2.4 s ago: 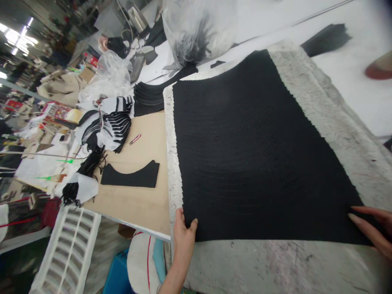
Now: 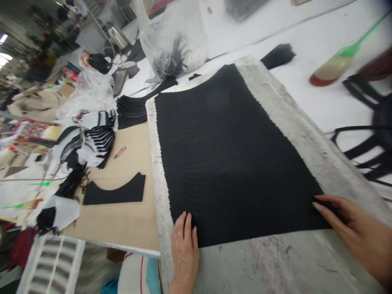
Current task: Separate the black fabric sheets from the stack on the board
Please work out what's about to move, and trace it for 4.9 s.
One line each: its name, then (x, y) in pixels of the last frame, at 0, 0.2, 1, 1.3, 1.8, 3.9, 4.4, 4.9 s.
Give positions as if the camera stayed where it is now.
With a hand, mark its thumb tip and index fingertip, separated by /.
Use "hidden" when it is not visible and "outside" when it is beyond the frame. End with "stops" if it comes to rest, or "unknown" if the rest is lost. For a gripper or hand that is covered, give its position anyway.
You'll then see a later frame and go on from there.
curved black fabric piece: (251, 222) (254, 223) (244, 225) (248, 227) (245, 227) (234, 230) stops
left hand: (193, 230)/(192, 214) (197, 230)/(192, 214) (197, 224)/(192, 213) (198, 226)/(192, 214) (195, 227)/(192, 214) (136, 193)/(135, 191) (135, 186)/(137, 187) (130, 182)/(132, 187)
right hand: (319, 209)/(318, 200) (322, 207)/(320, 200) (328, 205)/(323, 199) (328, 205)/(323, 199) (310, 212)/(305, 199) unknown

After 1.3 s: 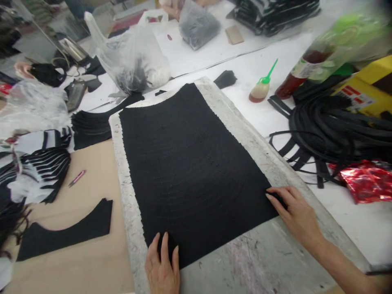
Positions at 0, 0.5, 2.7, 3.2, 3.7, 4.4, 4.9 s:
curved black fabric piece: (218, 232) (215, 233) (206, 240) stops
curved black fabric piece: (66, 236) (66, 236) (62, 239) (65, 238) (63, 240) outside outside
left hand: (173, 246)/(166, 234) (171, 248)/(166, 234) (97, 226)/(96, 224) (97, 217)/(99, 217) (90, 213)/(92, 219) outside unknown
right hand: (271, 196)/(268, 192) (260, 205)/(257, 194) unknown

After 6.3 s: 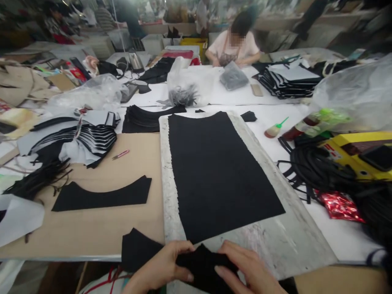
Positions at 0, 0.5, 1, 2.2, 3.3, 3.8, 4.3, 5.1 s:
curved black fabric piece: (175, 260) (236, 241) (236, 219) (236, 225) (241, 220) (238, 222) (237, 223) (243, 222)
left hand: (191, 280)/(198, 260) (184, 250)/(184, 246) unknown
right hand: (219, 266)/(216, 269) (291, 227)/(283, 227) (281, 199)/(286, 206) (283, 204)/(284, 196) stops

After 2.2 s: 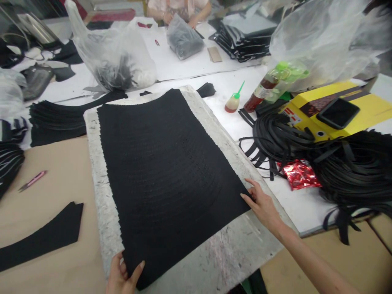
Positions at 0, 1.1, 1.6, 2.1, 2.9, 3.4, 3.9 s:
curved black fabric piece: (192, 234) (197, 227) (194, 231) (194, 231) (202, 225) (199, 226) (195, 231)
left hand: (143, 258)/(129, 250) (136, 254)/(126, 249) (153, 257)/(152, 239) (158, 258)/(162, 243) (156, 259)/(158, 238) (157, 257)/(154, 237) (160, 252)/(155, 238)

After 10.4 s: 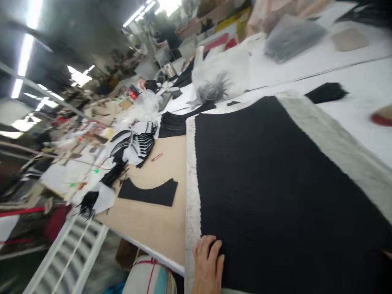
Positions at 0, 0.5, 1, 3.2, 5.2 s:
curved black fabric piece: (147, 195) (139, 198) (133, 199) outside outside
left hand: (212, 249)/(215, 238) (163, 193)/(162, 193) (161, 189)/(160, 193) outside (216, 267)/(207, 260)

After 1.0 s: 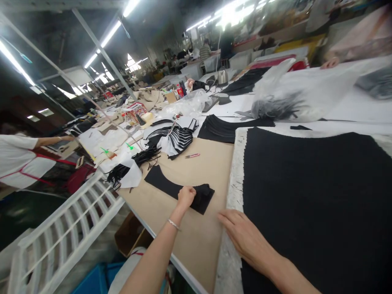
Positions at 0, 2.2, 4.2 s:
curved black fabric piece: (173, 189) hidden outside
left hand: (198, 190)/(195, 193) outside outside
right hand: (232, 226)/(216, 216) outside unknown

